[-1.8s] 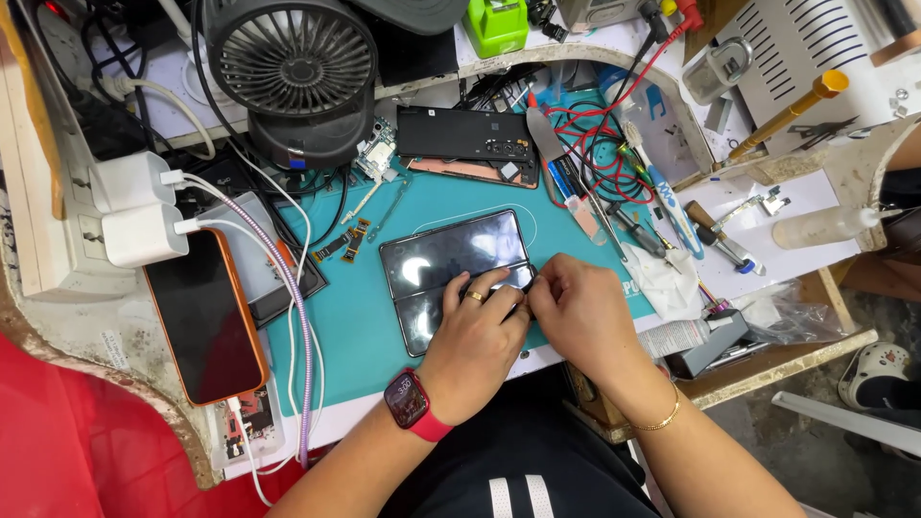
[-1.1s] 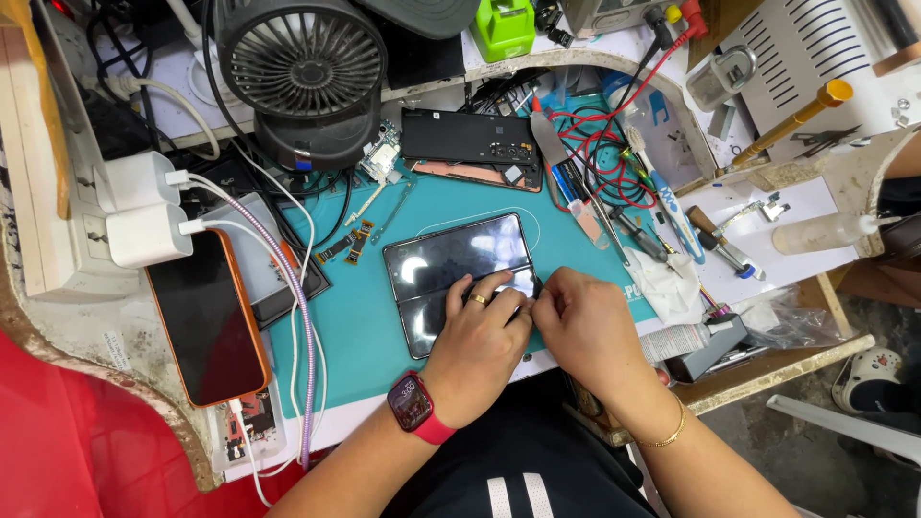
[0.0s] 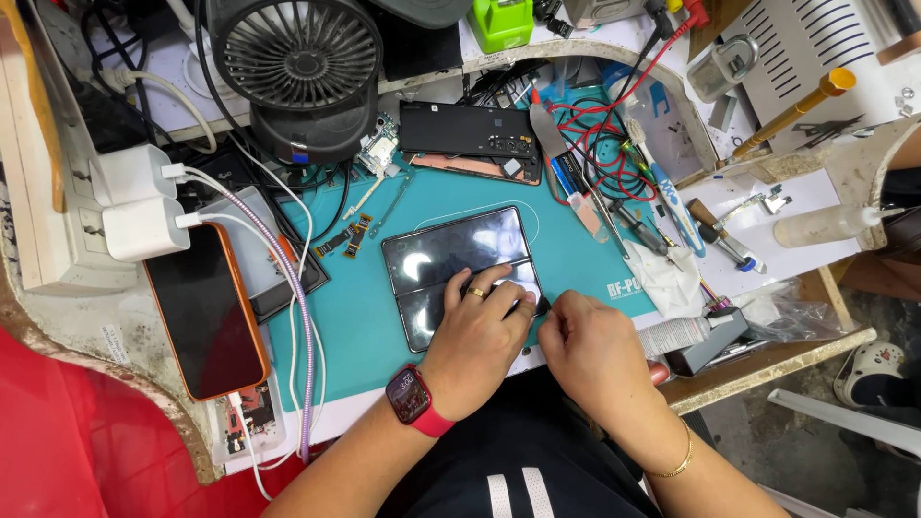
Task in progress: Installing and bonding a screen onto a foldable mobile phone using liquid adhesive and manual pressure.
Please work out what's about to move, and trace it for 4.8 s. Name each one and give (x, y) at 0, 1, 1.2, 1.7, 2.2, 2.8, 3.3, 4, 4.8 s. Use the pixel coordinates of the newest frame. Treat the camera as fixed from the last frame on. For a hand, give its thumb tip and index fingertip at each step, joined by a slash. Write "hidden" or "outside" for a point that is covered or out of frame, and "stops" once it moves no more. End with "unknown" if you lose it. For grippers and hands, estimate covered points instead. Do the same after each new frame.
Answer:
black foldable phone: (459, 278) (457, 277) (458, 278) (459, 277) (460, 277) (461, 276) (460, 277) (464, 272) (484, 274)
metal scalpel-style pry tool: (573, 360) hidden hidden (569, 351) (574, 353) (580, 355) (581, 358) (626, 371) (552, 459)
left hand: (529, 317)/(531, 303) (527, 320)/(531, 300) (529, 319)/(531, 299) (530, 314)/(530, 300) (518, 307)/(524, 302) (515, 305)/(524, 294) (517, 304)/(526, 294) (434, 300)/(388, 251) (458, 291)/(454, 257)
right hand: (557, 316)/(559, 326) (545, 296)/(551, 306) (546, 285)/(545, 292) (550, 291)/(550, 297) (542, 281)/(547, 291) (555, 317)/(561, 329) (556, 319)/(561, 329) (592, 305)/(551, 288) (548, 492)/(532, 478)

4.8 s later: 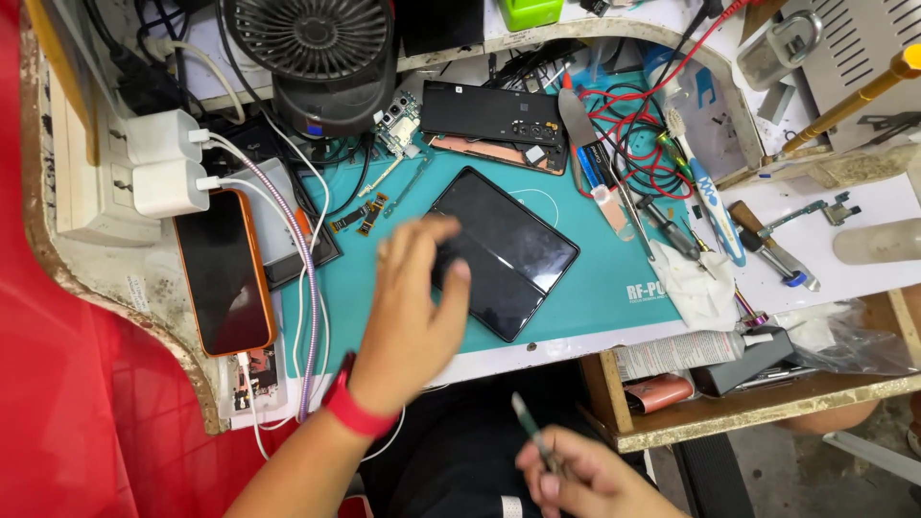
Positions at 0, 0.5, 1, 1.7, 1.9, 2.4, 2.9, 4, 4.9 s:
metal scalpel-style pry tool: (547, 453) (651, 347) (617, 327) (609, 321) (610, 320) (604, 321) (597, 322) (666, 277) (666, 277)
left hand: (457, 265)/(458, 231) (518, 329)/(540, 297) (517, 320)/(538, 294) (521, 318)/(546, 304) (518, 317)/(546, 305) (509, 316)/(540, 310) (509, 315)/(538, 309) (465, 280)/(431, 217) (482, 284)/(453, 221)
right hand: (538, 486)/(524, 470) (660, 367)/(637, 324) (620, 334)/(606, 315) (617, 323)/(597, 308) (617, 321)/(594, 311) (621, 320)/(585, 311) (604, 315)/(576, 311) (540, 312)/(539, 304) (536, 302)/(535, 306)

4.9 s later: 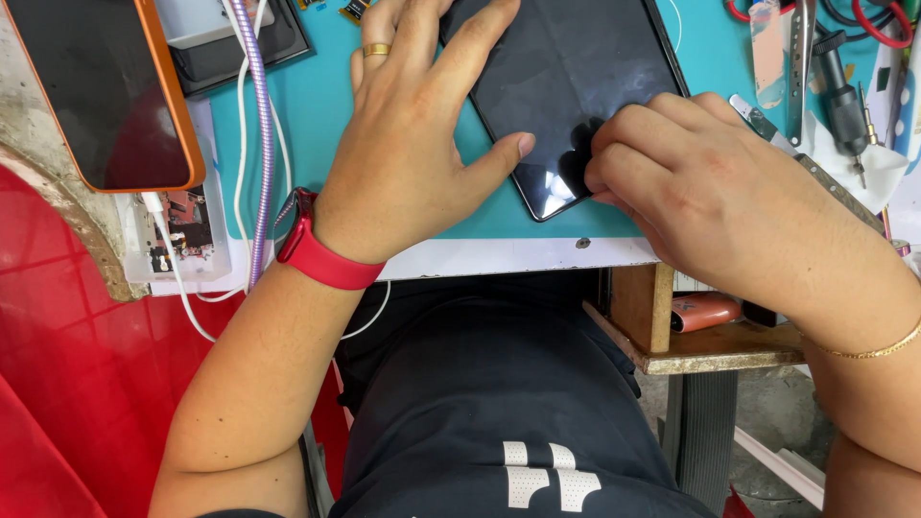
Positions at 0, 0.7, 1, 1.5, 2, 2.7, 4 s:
right hand: (611, 180)/(607, 186) (604, 182)/(593, 198) (612, 185)/(580, 198) (596, 188)/(576, 204) (595, 185)/(578, 200) (585, 192)/(570, 204) (656, 197)/(626, 183)

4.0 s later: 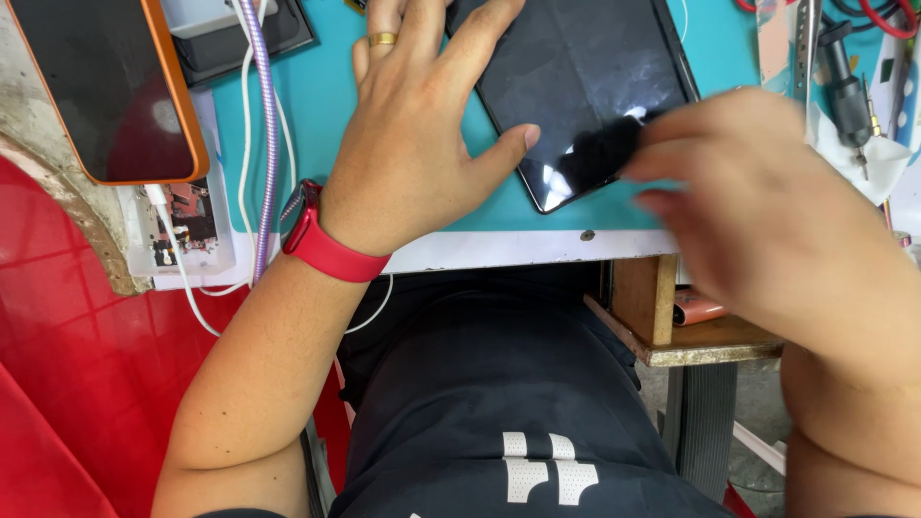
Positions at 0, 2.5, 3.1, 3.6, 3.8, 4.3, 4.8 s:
black foldable phone: (570, 79) (526, 106) (515, 115) stops
translucent needle-tip squeeze bottle: hidden outside (641, 158) (650, 194) (646, 242) (631, 327) (632, 373)
left hand: (531, 131)/outside (517, 286)/(515, 241) (526, 255)/(533, 151) stops
right hand: (664, 187)/(634, 174) outside (641, 155)/(620, 125) (647, 182)/(622, 158) (641, 238)/(623, 208) (627, 322)/(617, 280) (626, 369)/(610, 321)

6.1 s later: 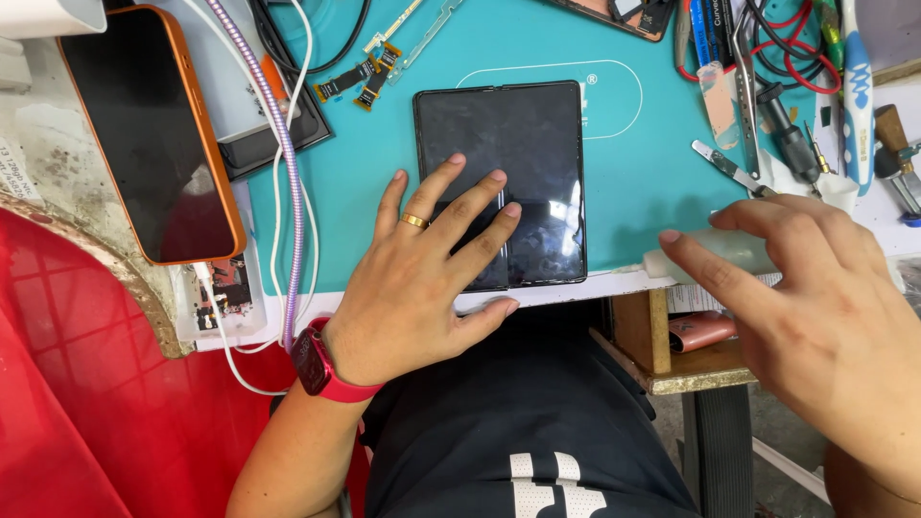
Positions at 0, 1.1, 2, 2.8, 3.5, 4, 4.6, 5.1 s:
black foldable phone: (501, 186) (510, 184) (507, 183) (504, 171) (500, 166) (498, 164) (494, 162) (498, 170)
metal scalpel-style pry tool: (748, 181) (748, 181) hidden (619, 265) (612, 269) (608, 274) hidden hidden
translucent needle-tip squeeze bottle: (715, 255) outside stops
left hand: (516, 304)/(521, 212) (524, 301)/(529, 213) (550, 291)/(582, 211) (552, 276)/(576, 178) (552, 272)/(572, 173) (552, 268)/(573, 172) (548, 269)/(564, 178) (546, 274)/(558, 192)

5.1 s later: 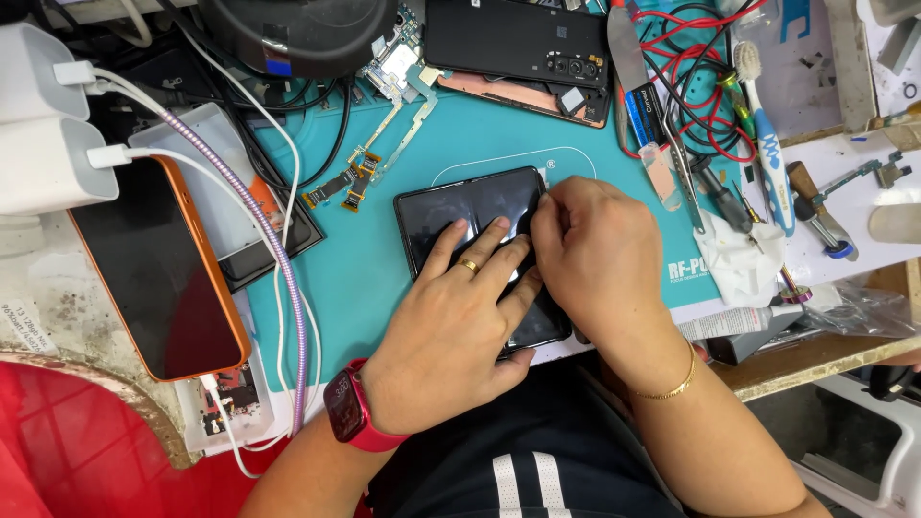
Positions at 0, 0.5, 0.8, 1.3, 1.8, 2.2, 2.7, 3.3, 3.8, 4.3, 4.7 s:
right hand: (552, 203)/(555, 217) (553, 204)/(565, 228) (564, 263)/(576, 287) (552, 202)/(556, 219) (554, 206)/(567, 231) (565, 273)/(582, 301) (587, 343)/(593, 364) (576, 315)/(576, 324) (556, 225)/(566, 250) (551, 209)/(568, 236) (556, 225)/(574, 253)

